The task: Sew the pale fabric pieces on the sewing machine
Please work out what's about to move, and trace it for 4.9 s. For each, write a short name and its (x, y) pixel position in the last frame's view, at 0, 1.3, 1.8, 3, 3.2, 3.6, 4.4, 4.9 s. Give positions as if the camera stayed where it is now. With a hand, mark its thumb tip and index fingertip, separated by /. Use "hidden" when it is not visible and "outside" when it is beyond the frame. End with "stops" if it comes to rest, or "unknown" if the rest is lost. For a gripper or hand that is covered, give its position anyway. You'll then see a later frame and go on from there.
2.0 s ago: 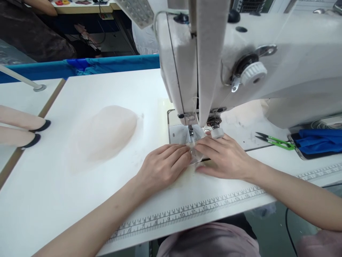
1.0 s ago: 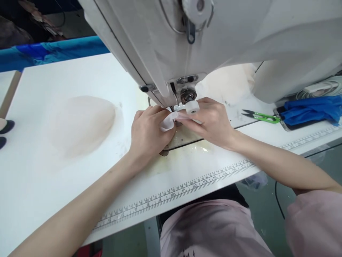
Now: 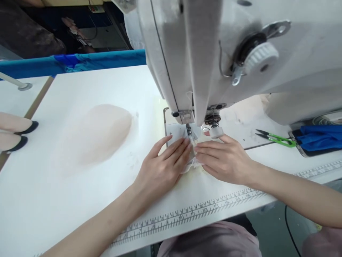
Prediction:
sheer pale pink fabric piece: (190, 150) (189, 146) (189, 143) (188, 140) (186, 137) (187, 136) (184, 161) (191, 168)
left hand: (184, 160)/(195, 148) (185, 158)/(194, 147) (185, 160)/(194, 149) (186, 156)/(191, 144) (187, 154)/(189, 141) (187, 148)/(189, 134) (183, 162)/(182, 154) (187, 164)/(188, 164)
right hand: (203, 155)/(199, 161) (202, 149)/(197, 152) (201, 149)/(195, 149) (205, 143)/(192, 142) (205, 141)/(191, 138) (206, 140)/(193, 136) (202, 154)/(187, 158) (202, 167)/(189, 161)

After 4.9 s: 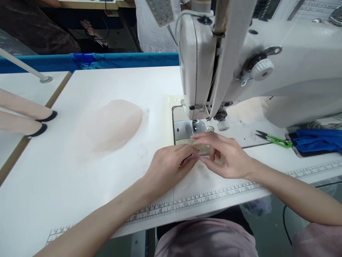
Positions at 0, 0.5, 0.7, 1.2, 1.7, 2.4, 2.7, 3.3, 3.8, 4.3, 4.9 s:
sheer pale pink fabric piece: (197, 158) (198, 163) (199, 165) (197, 167) (197, 158) (197, 157) (198, 158) (197, 159) (212, 189) (204, 158) (201, 152)
left hand: (193, 155)/(194, 156) (190, 150)/(189, 151) (193, 150)/(191, 151) (193, 154)/(194, 154) (191, 152)/(192, 154) (191, 153)/(193, 155) (192, 153)/(194, 155) (193, 154)/(195, 151) (202, 165)/(201, 172) (195, 152)/(199, 150) (196, 152)/(200, 143)
right hand: (207, 157)/(196, 151) (206, 148)/(200, 143) (203, 149)/(198, 151) (202, 149)/(200, 152) (203, 152)/(199, 149) (203, 152)/(199, 152) (204, 152)/(198, 152) (205, 154)/(202, 157) (207, 162)/(205, 166) (202, 139)/(199, 142) (204, 137)/(201, 132)

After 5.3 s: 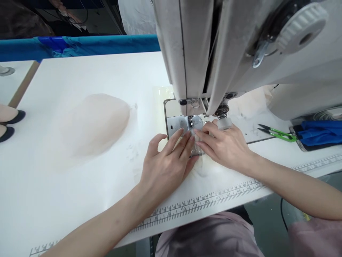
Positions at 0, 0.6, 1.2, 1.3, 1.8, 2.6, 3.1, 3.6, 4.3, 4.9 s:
sheer pale pink fabric piece: (197, 148) (197, 144) (196, 142) (195, 143) (198, 143) (199, 133) (199, 142) (197, 143) (194, 136) (193, 135)
left hand: (194, 153)/(201, 139) (196, 150)/(197, 133) (196, 148)/(199, 131) (196, 147)/(198, 131) (188, 153)/(196, 144) (187, 133)/(195, 137) (193, 145)/(198, 143) (187, 150)/(199, 140) (187, 141)/(195, 132) (189, 148)/(195, 137)
right hand: (199, 140)/(197, 132) (199, 136)/(198, 131) (200, 134)/(197, 126) (200, 133)/(197, 126) (210, 153)/(211, 155) (204, 130)/(200, 130) (204, 138)/(202, 141) (206, 142)/(202, 147) (203, 134)/(198, 134) (199, 142)/(196, 135)

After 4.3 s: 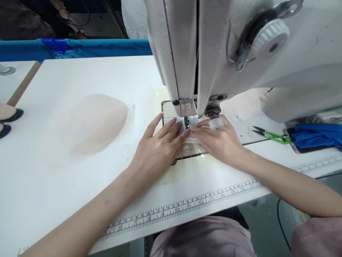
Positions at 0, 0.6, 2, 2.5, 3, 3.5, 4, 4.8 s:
sheer pale pink fabric piece: (190, 137) (189, 135) (188, 134) (189, 133) (188, 132) (188, 131) (187, 131) (184, 127)
left hand: (183, 142)/(191, 133) (185, 148)/(191, 138) (186, 144)/(188, 132) (186, 143)/(189, 132) unknown
right hand: (198, 135)/(194, 136) (195, 143)/(192, 136) (194, 140)/(193, 133) (195, 140)/(193, 132) (195, 140)/(193, 132) (196, 140)/(191, 132) (195, 140)/(192, 133) (211, 126)/(204, 128)

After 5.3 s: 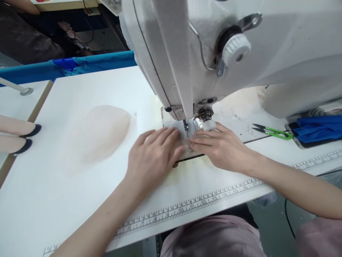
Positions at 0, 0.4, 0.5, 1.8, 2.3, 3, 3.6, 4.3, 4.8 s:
sheer pale pink fabric piece: (185, 133) (186, 134) (187, 134) (182, 133) (181, 133) (182, 134) (183, 135) (181, 131) (175, 134)
left hand: (184, 148)/(182, 133) (187, 147)/(188, 136) (189, 150)/(188, 136) (189, 151)/(189, 136) (184, 156)/(194, 145) (185, 155)/(191, 145) (186, 156)/(189, 146) (185, 145)/(187, 134) (164, 136)/(169, 134)
right hand: (204, 142)/(192, 147) (203, 141)/(192, 144) (205, 138)/(193, 141) (203, 135)/(192, 131) (203, 139)/(192, 139) (203, 139)/(194, 141) (205, 137)/(192, 140) (204, 134)/(193, 134) (205, 137)/(190, 133)

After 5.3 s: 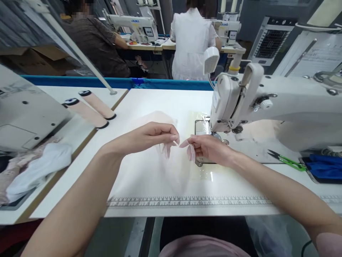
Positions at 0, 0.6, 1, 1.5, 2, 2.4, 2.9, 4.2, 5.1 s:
sheer pale pink fabric piece: (175, 163) (145, 138) (151, 130) (154, 128) stops
sheer pale pink fabric piece: hidden hidden hidden hidden (249, 128) (251, 130) (257, 132) (218, 180) (219, 154)
left hand: (180, 137)/(177, 146) (137, 112)/(138, 116) (153, 111)/(153, 110) (136, 107)/(137, 107) (215, 158)/(206, 162) (249, 163)/(234, 165) (262, 147)/(263, 135) unknown
right hand: (189, 136)/(182, 147) (156, 122)/(155, 127) (171, 117)/(173, 123) (187, 137)/(185, 140) (268, 137)/(259, 133) (270, 135)/(260, 136) (277, 132)/(268, 130) (224, 165)/(228, 178) (223, 155)/(224, 156)

